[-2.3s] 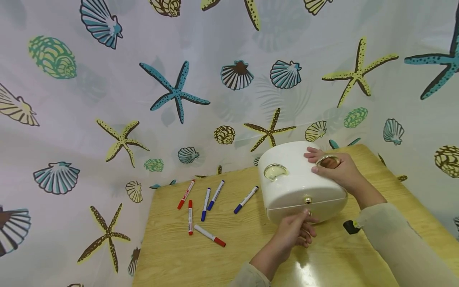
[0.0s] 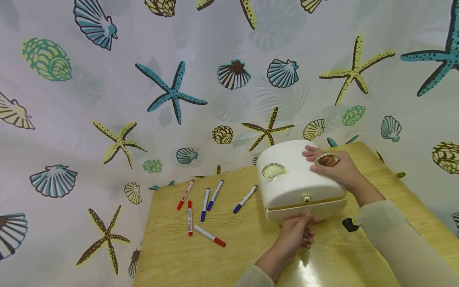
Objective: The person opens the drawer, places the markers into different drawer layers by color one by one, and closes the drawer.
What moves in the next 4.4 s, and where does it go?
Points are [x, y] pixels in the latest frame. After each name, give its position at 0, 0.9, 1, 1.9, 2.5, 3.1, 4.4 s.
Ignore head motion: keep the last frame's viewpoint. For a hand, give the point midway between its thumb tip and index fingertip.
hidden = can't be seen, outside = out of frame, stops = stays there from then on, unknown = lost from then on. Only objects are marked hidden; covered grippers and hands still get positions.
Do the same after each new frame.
white rectangular drawer with gold knob: [307, 212] [309, 217] [309, 217] [311, 221] stops
left hand: [311, 214] [314, 224] [314, 225] [317, 235] [294, 240] [270, 227] [248, 193]

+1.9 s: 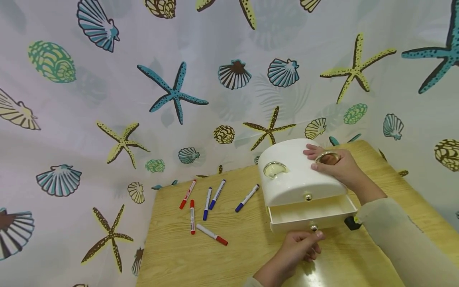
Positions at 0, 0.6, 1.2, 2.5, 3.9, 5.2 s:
blue-capped white marker: [247, 198] [247, 198] [247, 198] [249, 196] [249, 196] [239, 184]
left hand: [319, 233] [295, 238] [272, 226] [250, 192] [249, 196] [242, 187]

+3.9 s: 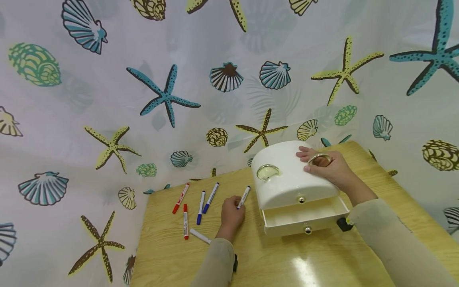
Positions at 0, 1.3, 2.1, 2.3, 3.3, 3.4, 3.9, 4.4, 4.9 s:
blue-capped white marker: [243, 199] [232, 187] [238, 188] [241, 189] [283, 206] [286, 208] [299, 217] stops
left hand: [243, 198] [236, 190] [240, 191] [243, 193] [280, 209] [282, 209] [285, 212] [265, 206] [235, 199]

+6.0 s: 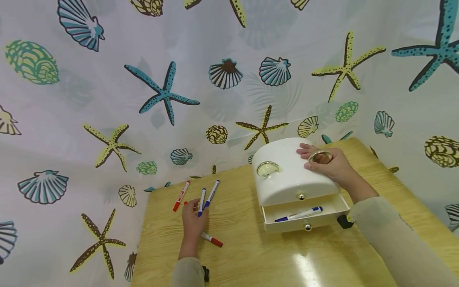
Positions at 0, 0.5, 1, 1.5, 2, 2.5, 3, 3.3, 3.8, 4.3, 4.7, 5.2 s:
blue-capped white marker: [212, 195] [211, 195] [211, 194] [212, 195] [216, 196] [219, 195] [223, 187] [224, 184] [227, 181] [230, 179] [232, 177] [236, 178]
left hand: [207, 200] [210, 195] [213, 194] [214, 198] [216, 200] [219, 199] [223, 191] [224, 189] [227, 186] [229, 186] [230, 185] [234, 186]

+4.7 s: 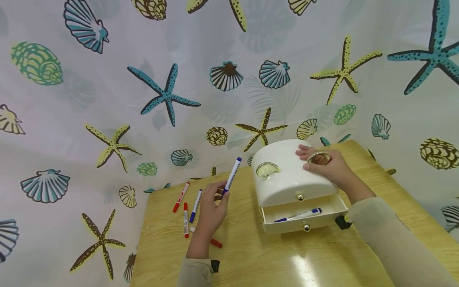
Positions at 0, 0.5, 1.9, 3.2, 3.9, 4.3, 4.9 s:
blue-capped white marker: [232, 177] [236, 177] [256, 185] [273, 215] [297, 215] stops
left hand: [230, 186] [234, 186] [251, 192] [270, 209] [265, 207] [259, 204] [252, 202]

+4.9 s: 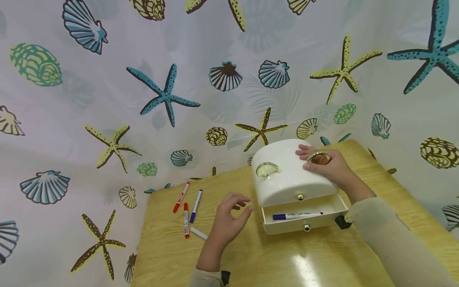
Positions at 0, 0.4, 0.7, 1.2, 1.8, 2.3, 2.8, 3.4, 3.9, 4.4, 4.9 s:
left hand: [252, 202] [244, 199] [239, 200] [234, 198] [224, 199] [213, 203] [203, 203] stops

